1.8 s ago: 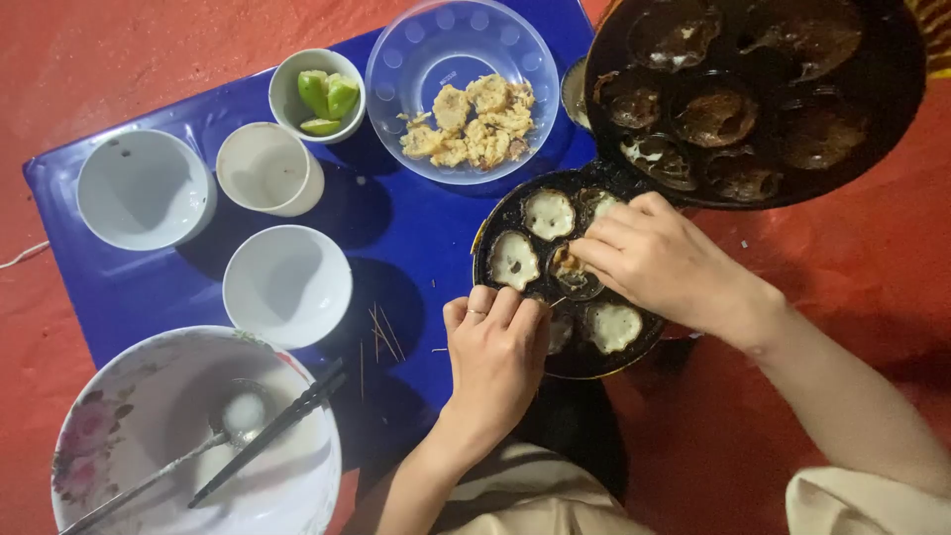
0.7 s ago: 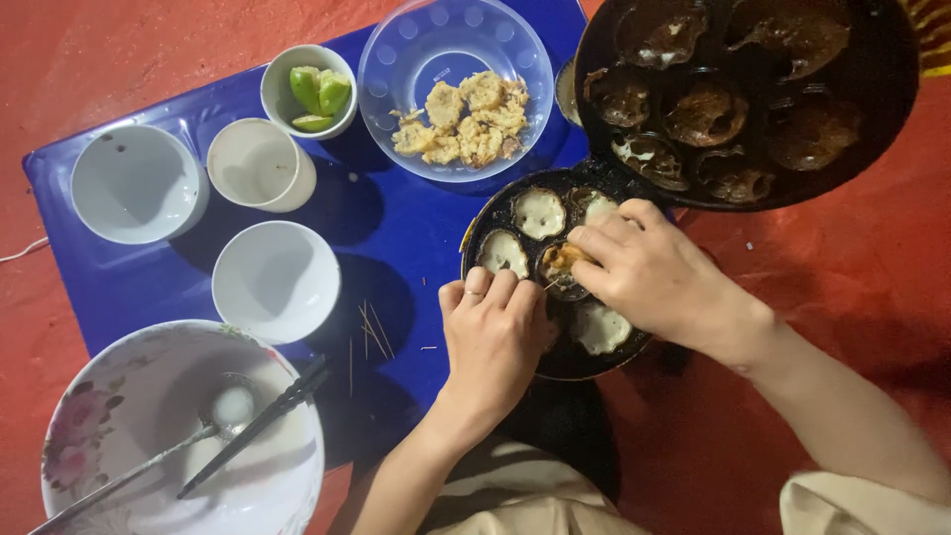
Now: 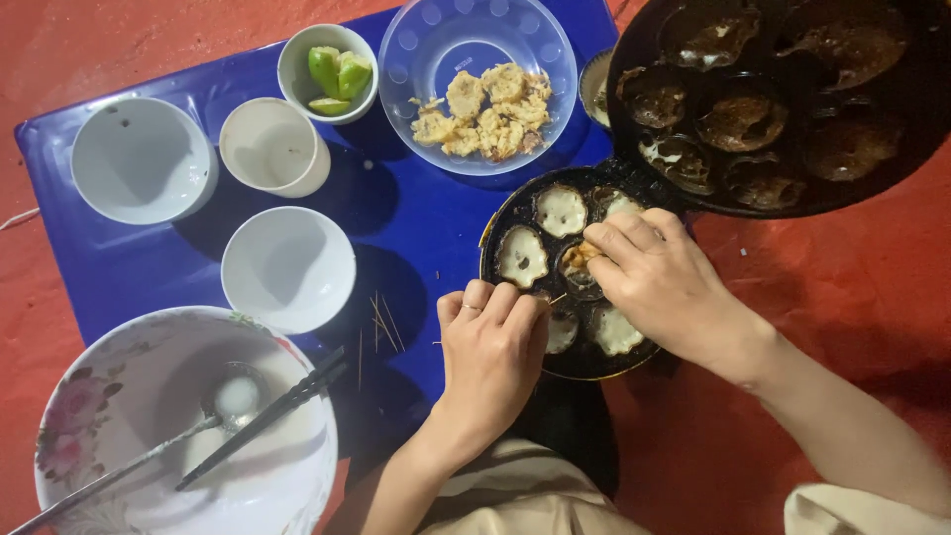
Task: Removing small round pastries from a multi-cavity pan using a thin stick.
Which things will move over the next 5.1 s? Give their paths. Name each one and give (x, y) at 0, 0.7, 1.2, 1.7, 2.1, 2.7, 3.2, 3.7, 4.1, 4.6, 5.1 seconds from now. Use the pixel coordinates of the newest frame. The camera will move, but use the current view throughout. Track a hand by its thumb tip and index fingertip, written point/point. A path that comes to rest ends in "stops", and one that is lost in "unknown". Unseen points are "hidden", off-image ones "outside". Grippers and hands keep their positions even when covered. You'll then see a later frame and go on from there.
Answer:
left hand: (541, 303)/(541, 315) (530, 304)/(531, 329) (527, 303)/(529, 328) (521, 303)/(522, 331) (525, 306)/(525, 328) (523, 303)/(517, 328) (521, 308)/(521, 333) (523, 305)/(528, 326) (524, 312)/(527, 330) stops
right hand: (594, 267)/(602, 270) (590, 257)/(591, 261) (598, 259)/(580, 264) (595, 268)/(601, 268) (587, 254)/(587, 265) (589, 274)/(597, 269) (583, 247)/(573, 261) (577, 249)/(579, 273) (586, 243)/(582, 275) (571, 253)/(588, 272) (587, 244)/(580, 273)

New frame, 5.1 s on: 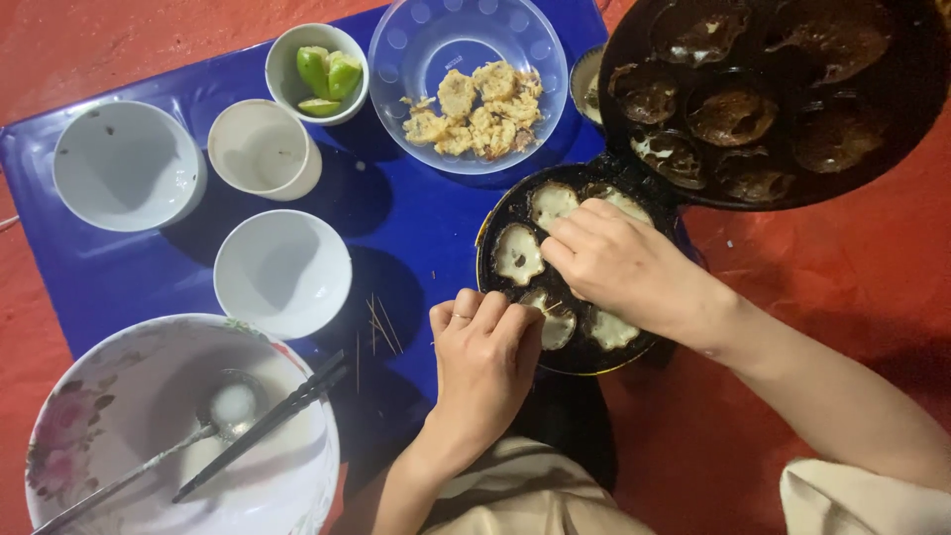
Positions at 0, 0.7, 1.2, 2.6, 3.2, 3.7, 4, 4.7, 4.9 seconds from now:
thin wooden toothpick: (553, 306) (545, 305) (546, 302) (535, 309) (540, 300) (544, 293) (540, 291) (536, 293) (533, 296)
left hand: (526, 309)/(530, 332) (522, 308)/(524, 327) (530, 316)/(529, 325) (522, 319)/(522, 327) (519, 301)/(523, 324) (524, 297)/(527, 314) (521, 292)/(522, 311) stops
right hand: (581, 240)/(575, 270) (569, 242)/(576, 268) (573, 271)/(575, 252) (573, 271)/(576, 244) (608, 268)/(593, 245) (604, 272)/(587, 250) (596, 267)/(567, 241) (567, 274)/(568, 260) (566, 271)/(573, 267)

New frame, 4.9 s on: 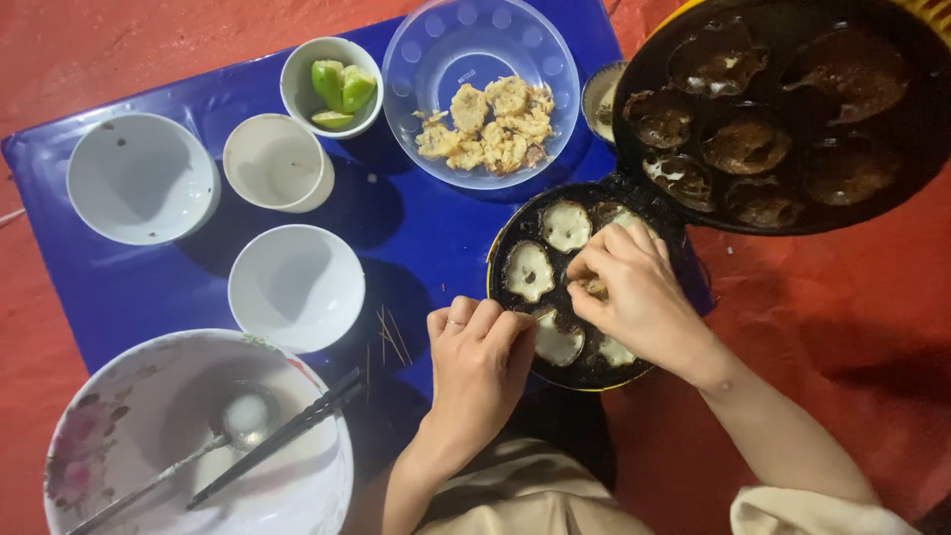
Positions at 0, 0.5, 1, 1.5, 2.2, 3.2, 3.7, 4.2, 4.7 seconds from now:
thin wooden toothpick: (542, 315) (533, 323) (512, 290) (499, 283) (497, 286) (500, 297) (508, 300) (519, 304) (512, 290)
golden-brown round pastry: (591, 285) hidden hidden hidden (577, 285) (587, 275) (595, 294) (609, 290) (540, 294)
left hand: (525, 319)/(528, 336) (522, 335)/(524, 344) (500, 300)/(499, 304) (485, 294)/(488, 296) (486, 296)/(489, 299) (490, 305)/(490, 309) (496, 310)/(496, 315) (507, 312)/(507, 319) (508, 295)/(510, 304)
right hand: (573, 288)/(580, 284) (568, 281)/(580, 280) (563, 280)/(575, 286) (561, 279)/(571, 287) (585, 281)/(583, 289) (576, 287)/(591, 279) (621, 302)/(618, 302) (632, 276)/(637, 262) (561, 274)/(552, 252)

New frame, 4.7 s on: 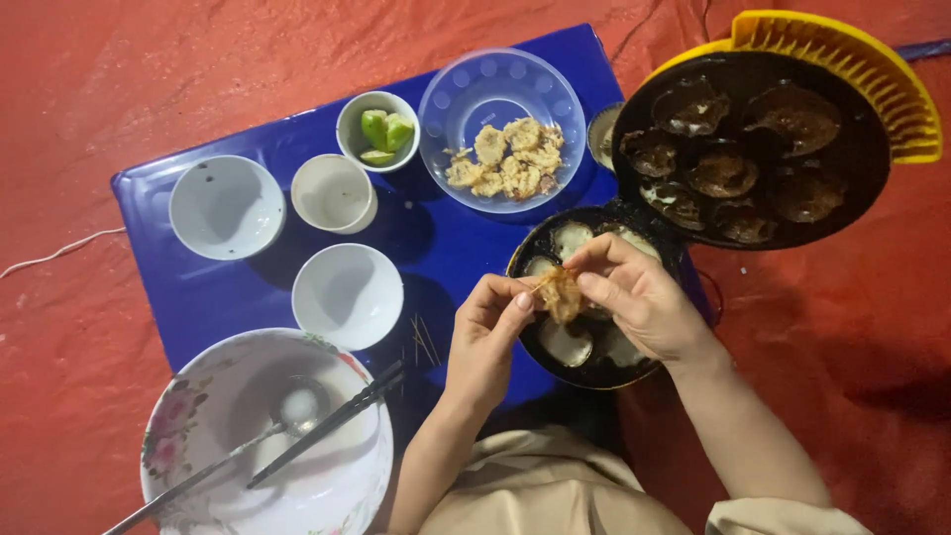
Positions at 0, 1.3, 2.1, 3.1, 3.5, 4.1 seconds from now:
thin wooden toothpick: (535, 290) (506, 302) (568, 309) (582, 300) stops
golden-brown round pastry: (559, 294) (458, 145) (464, 139) stops
left hand: (531, 294)/(533, 302) (492, 311)/(495, 316) (554, 314)/(554, 320) (564, 306)/(563, 315) stops
right hand: (577, 278)/(568, 259) (468, 126)/(459, 121) (612, 299)/(620, 298) (600, 291)/(600, 288) (602, 289)/(600, 289) (616, 289)/(603, 281)

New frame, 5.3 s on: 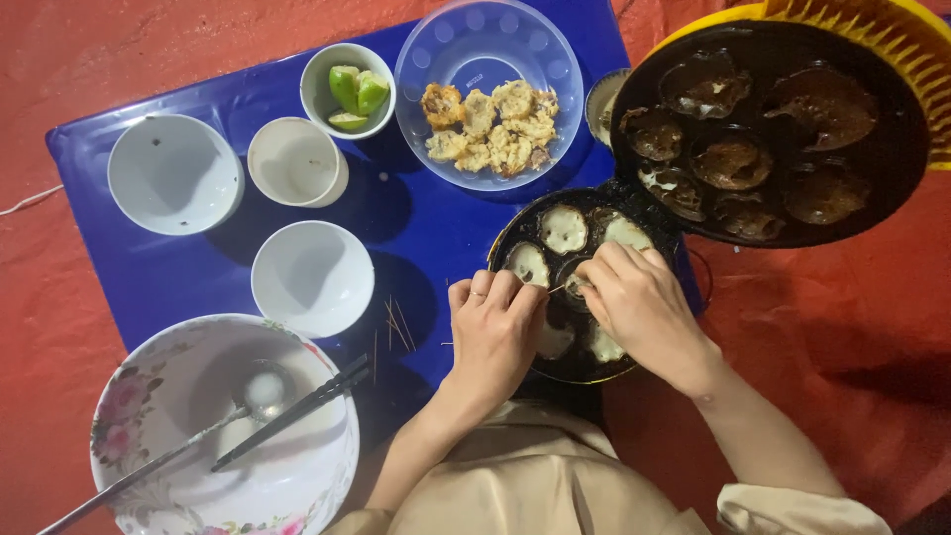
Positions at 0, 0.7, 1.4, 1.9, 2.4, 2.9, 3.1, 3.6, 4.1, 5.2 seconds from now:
thin wooden toothpick: (559, 288) (559, 291) (555, 294) (551, 294) (552, 295) (546, 293) (544, 293) (541, 294) (538, 294) (537, 304)
left hand: (537, 288)/(535, 300) (544, 297)/(539, 305) (539, 301)/(535, 308) (534, 301)/(531, 309) (534, 298)/(531, 310) (529, 303)/(527, 309) (529, 303)/(525, 310) (527, 302)/(524, 310) (525, 304)/(521, 311) (519, 314)/(519, 317)
right hand: (582, 289)/(582, 280) (584, 285)/(590, 281) (582, 284)/(583, 280) (585, 282)/(584, 271) (582, 283)/(579, 276) (582, 284)/(575, 278) (568, 288)/(569, 284) (563, 274)/(577, 291) (572, 283)/(570, 271) (597, 282)/(598, 283)

